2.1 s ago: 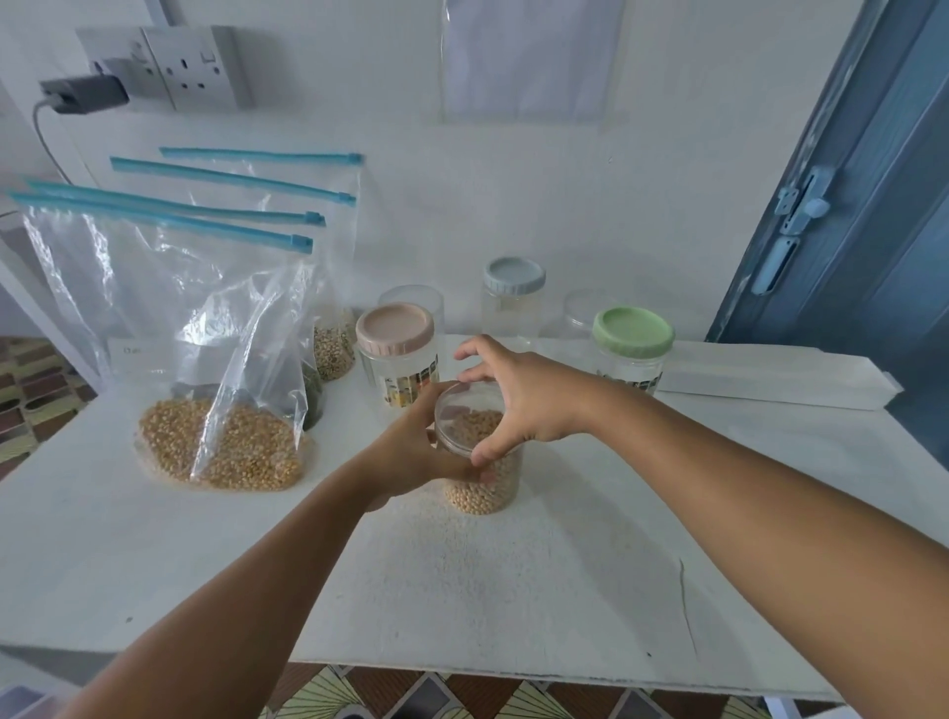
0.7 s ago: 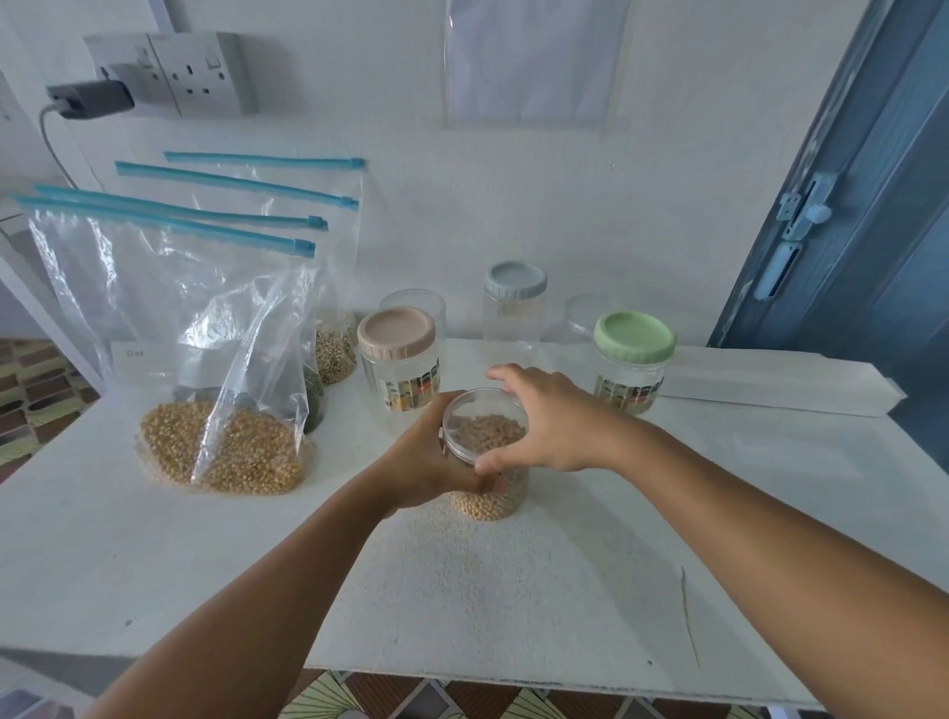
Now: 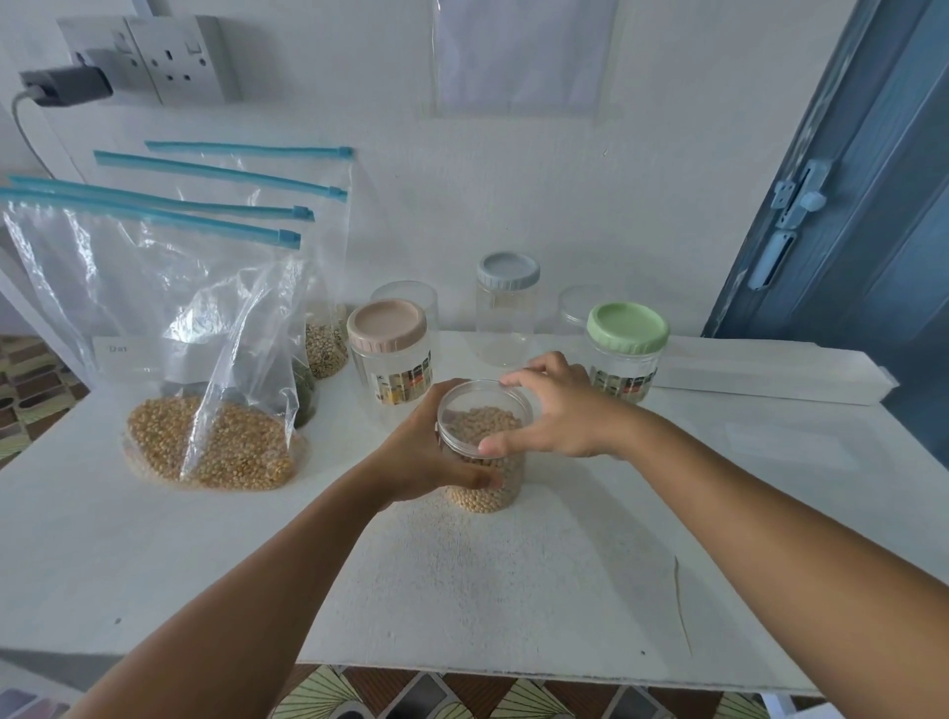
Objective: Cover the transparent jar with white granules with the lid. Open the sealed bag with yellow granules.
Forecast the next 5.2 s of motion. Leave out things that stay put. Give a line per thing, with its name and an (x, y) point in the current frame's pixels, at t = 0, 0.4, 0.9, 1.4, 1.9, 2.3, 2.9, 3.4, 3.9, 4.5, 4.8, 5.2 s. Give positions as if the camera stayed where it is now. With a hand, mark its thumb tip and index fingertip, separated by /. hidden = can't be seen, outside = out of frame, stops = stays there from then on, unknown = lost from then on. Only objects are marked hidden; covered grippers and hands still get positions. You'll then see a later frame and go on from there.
transparent jar of pale granules: (483, 461) (486, 459) (491, 461) (492, 462) (497, 458) (504, 414) (509, 390) (503, 387) (472, 397) stops
clear plastic lid: (483, 415) (489, 413) (492, 412) (491, 411) (497, 410) (502, 371) (506, 351) (501, 345) hidden hidden hidden hidden
transparent jar with colorful label: (394, 378) (394, 378) (394, 378) (394, 378) (394, 378) (394, 378) (394, 378) (394, 378) (387, 366) (404, 405) (405, 405) (397, 409)
pink screw lid: (387, 323) (387, 323) (387, 323) (387, 323) (387, 323) (387, 323) (387, 323) (387, 323) (382, 321) (391, 344) (387, 344) (378, 344)
left hand: (488, 486)/(471, 389) (500, 478)/(476, 368) (501, 482)/(477, 377) (506, 484)/(481, 377) (519, 483)/(483, 385) (526, 434)/(489, 360) (529, 411)/(492, 339) (489, 451)/(461, 392) (404, 381)/(352, 309) (423, 396)/(404, 323) (416, 405)/(394, 328) (405, 409)/(382, 320)
right hand: (479, 447)/(500, 379) (477, 434)/(501, 375) (478, 455)/(491, 375) (470, 453)/(504, 372) (474, 447)/(514, 371) (484, 405)/(528, 337) (490, 383)/(528, 322) (483, 356)/(515, 296) (350, 341)/(401, 293) (355, 369)/(405, 315) (361, 371)/(393, 311) (358, 374)/(389, 310)

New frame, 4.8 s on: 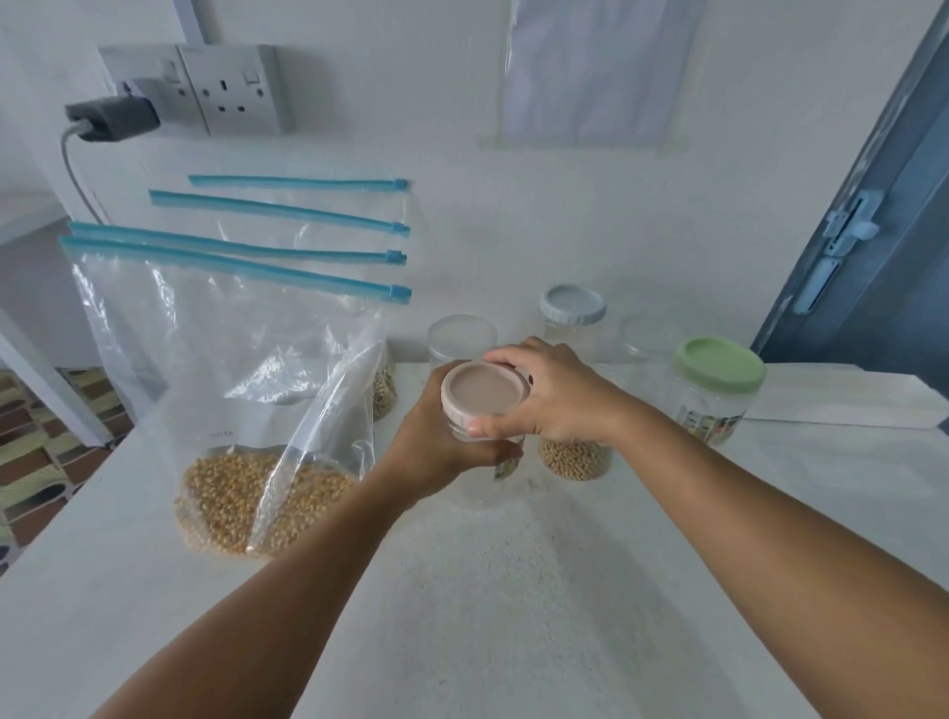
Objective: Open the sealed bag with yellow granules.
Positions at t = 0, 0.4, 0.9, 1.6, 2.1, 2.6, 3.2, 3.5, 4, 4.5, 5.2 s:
transparent jar with colorful label: (485, 454) (477, 458) (481, 457) (482, 456) (481, 457) (485, 451) (483, 439) (482, 438) (484, 449) (477, 467) (475, 470)
pink screw lid: (483, 394) (475, 395) (478, 397) (477, 394) (477, 395) (481, 358) (581, 435) (576, 529) stops
zip bag of yellow granules: (248, 402) (248, 402) (248, 402) (248, 402) (248, 402) (248, 402) (248, 402) (248, 402) (248, 402) (248, 402) (271, 408)
left hand: (510, 457)/(477, 373) (501, 462)/(464, 365) (514, 462)/(472, 365) (518, 461)/(475, 368) (513, 462)/(475, 369) (523, 462)/(478, 370) (521, 466)/(481, 376) (520, 465)/(480, 377) (512, 483)/(485, 387) (474, 528)/(440, 379) (399, 290)/(400, 273)
right hand: (466, 428)/(480, 357) (466, 432)/(475, 355) (463, 432)/(467, 367) (448, 412)/(480, 362) (467, 426)/(471, 337) (480, 412)/(460, 320) (560, 488)/(604, 409) (565, 575)/(590, 501) (502, 448)/(523, 380) (485, 455)/(496, 382) (393, 295)/(401, 291)

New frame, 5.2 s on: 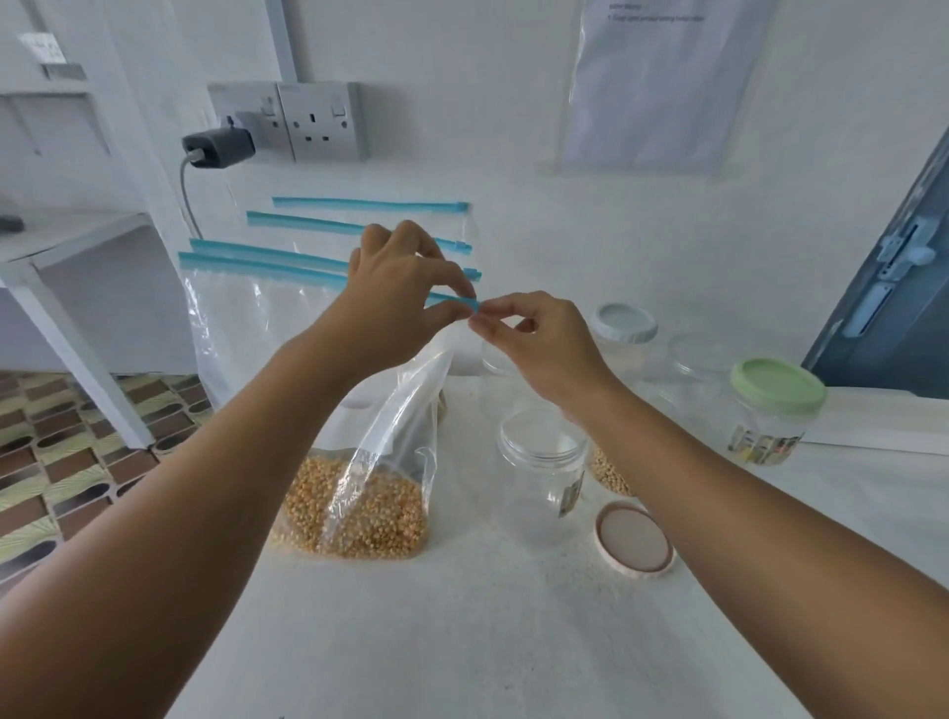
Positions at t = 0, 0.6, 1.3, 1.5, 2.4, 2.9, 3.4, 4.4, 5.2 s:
zip bag of yellow granules: (344, 412) (344, 412) (341, 426) (340, 428) (336, 436) (378, 495) (384, 505) (416, 497) (439, 491)
left hand: (479, 304)/(478, 289) (462, 311)/(463, 298) (347, 301)/(345, 287) (293, 293)/(291, 281) (350, 305)/(355, 303) (384, 298)/(391, 292) (407, 303)/(391, 284) (366, 318)/(323, 279) (345, 425)/(338, 412)
right hand: (472, 309)/(476, 305) (467, 316)/(471, 306) (476, 343)/(479, 350) (482, 350)/(489, 359) (393, 366)/(404, 376) (358, 343)/(367, 357) (424, 321)/(422, 343) (534, 325)/(483, 311) (456, 349)/(433, 342)

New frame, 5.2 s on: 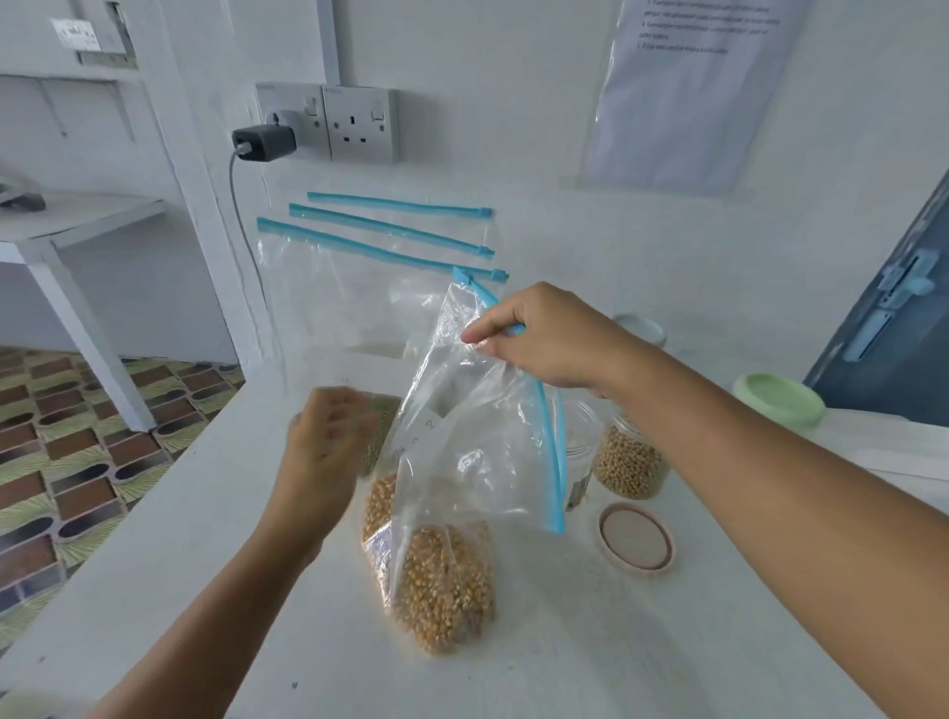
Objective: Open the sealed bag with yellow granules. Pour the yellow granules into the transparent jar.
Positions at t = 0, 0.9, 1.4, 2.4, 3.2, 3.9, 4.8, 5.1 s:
zip bag of yellow granules: (460, 474) (439, 420) (427, 432) (444, 422) stops
left hand: (374, 409)/(368, 396) (321, 427)/(315, 425) (325, 464)/(344, 444) (306, 416)/(323, 404) (296, 436)/(318, 416) (286, 405)/(293, 389) (288, 405)/(290, 395) (280, 401)/(285, 385)
right hand: (483, 343)/(461, 336) (509, 315)/(471, 316) (498, 330)/(451, 327) (533, 321)/(492, 317) (551, 343)/(510, 337) stops

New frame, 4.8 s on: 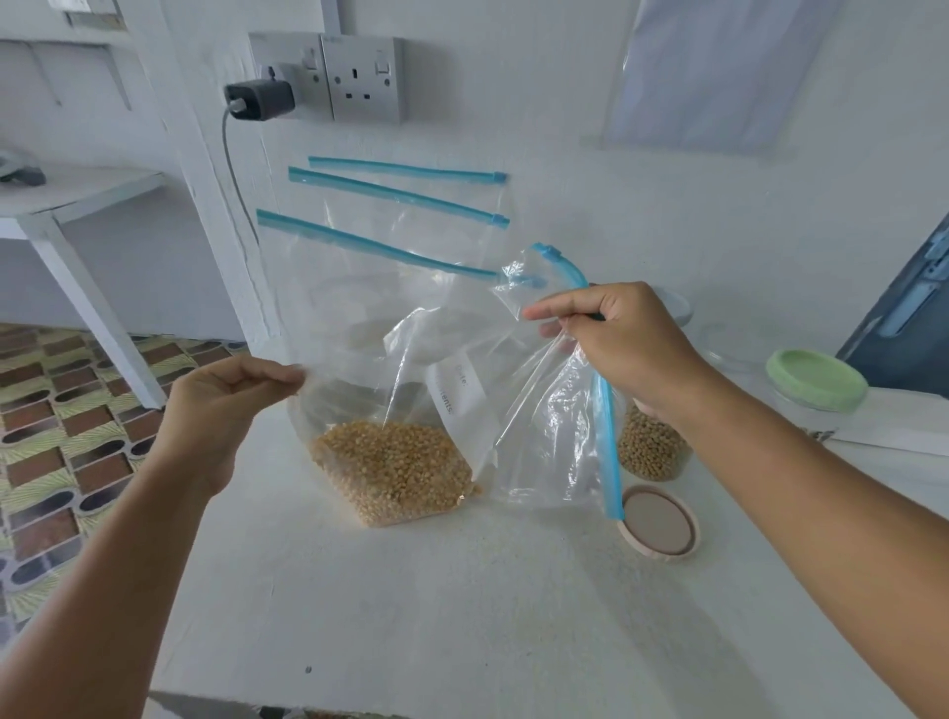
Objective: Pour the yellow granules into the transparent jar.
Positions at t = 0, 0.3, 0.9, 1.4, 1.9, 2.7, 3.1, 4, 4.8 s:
zip bag of yellow granules: (460, 405) (461, 405) (458, 407) (442, 408) (433, 403) (434, 414) (435, 418) (423, 415) (421, 414)
left hand: (293, 385)/(295, 374) (285, 381)/(289, 364) (287, 370)/(260, 349) (281, 365)/(253, 348) (271, 344)/(235, 329) (303, 375)/(274, 359) (322, 410)/(342, 397) (302, 399)/(322, 380) (328, 417)/(334, 399)
right hand: (572, 319)/(529, 310) (568, 316)/(523, 308) (565, 318)/(520, 311) (555, 326)/(512, 320) (544, 338)/(505, 328) (537, 347)/(497, 340) (531, 347)/(489, 343) (525, 344)/(488, 337) (507, 359)/(476, 357)

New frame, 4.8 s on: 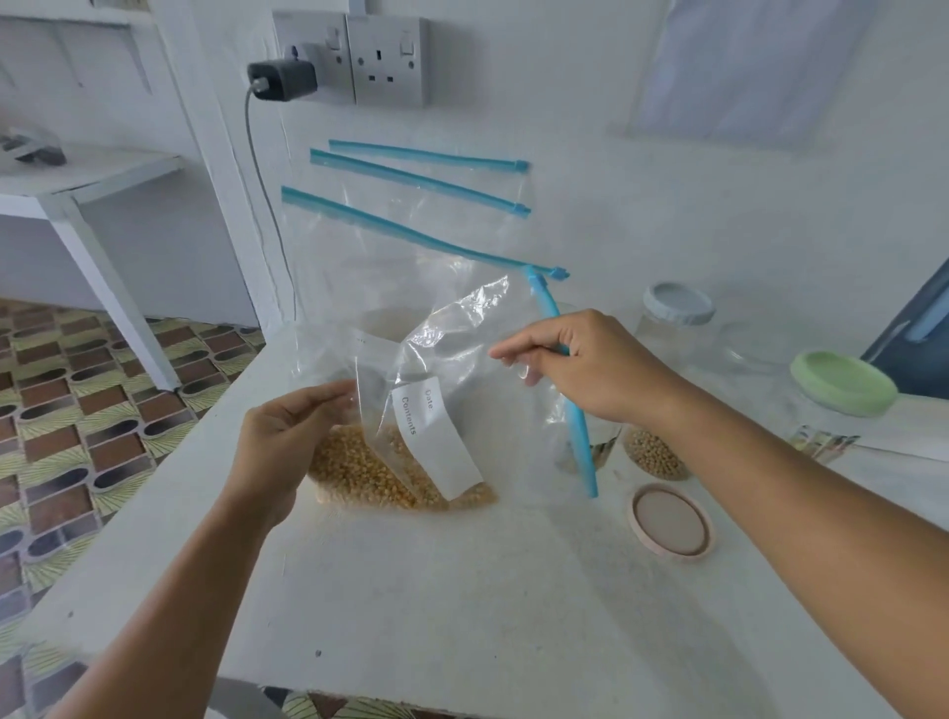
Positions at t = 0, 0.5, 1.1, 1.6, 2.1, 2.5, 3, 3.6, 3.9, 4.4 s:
zip bag of yellow granules: (437, 403) (422, 397) (390, 357) (396, 290) (426, 261) (438, 250) (452, 248) (454, 229) (449, 224) (464, 228)
left hand: (343, 403)/(349, 385) (310, 401)/(316, 382) (270, 392)/(276, 375) (270, 299)/(272, 280) (336, 256)/(312, 227) (348, 237)/(327, 210) (364, 227)/(345, 200) (347, 196)/(327, 167) (337, 179)/(321, 153) (349, 168)/(336, 147)
right hand: (526, 350)/(495, 347) (513, 338)/(483, 332) (485, 264)/(448, 260) (547, 181)/(519, 178) (562, 202)/(560, 150) (586, 199)/(585, 153) (595, 212)/(596, 168) (599, 198)/(601, 152) (605, 199)/(608, 151) (618, 204)/(620, 162)

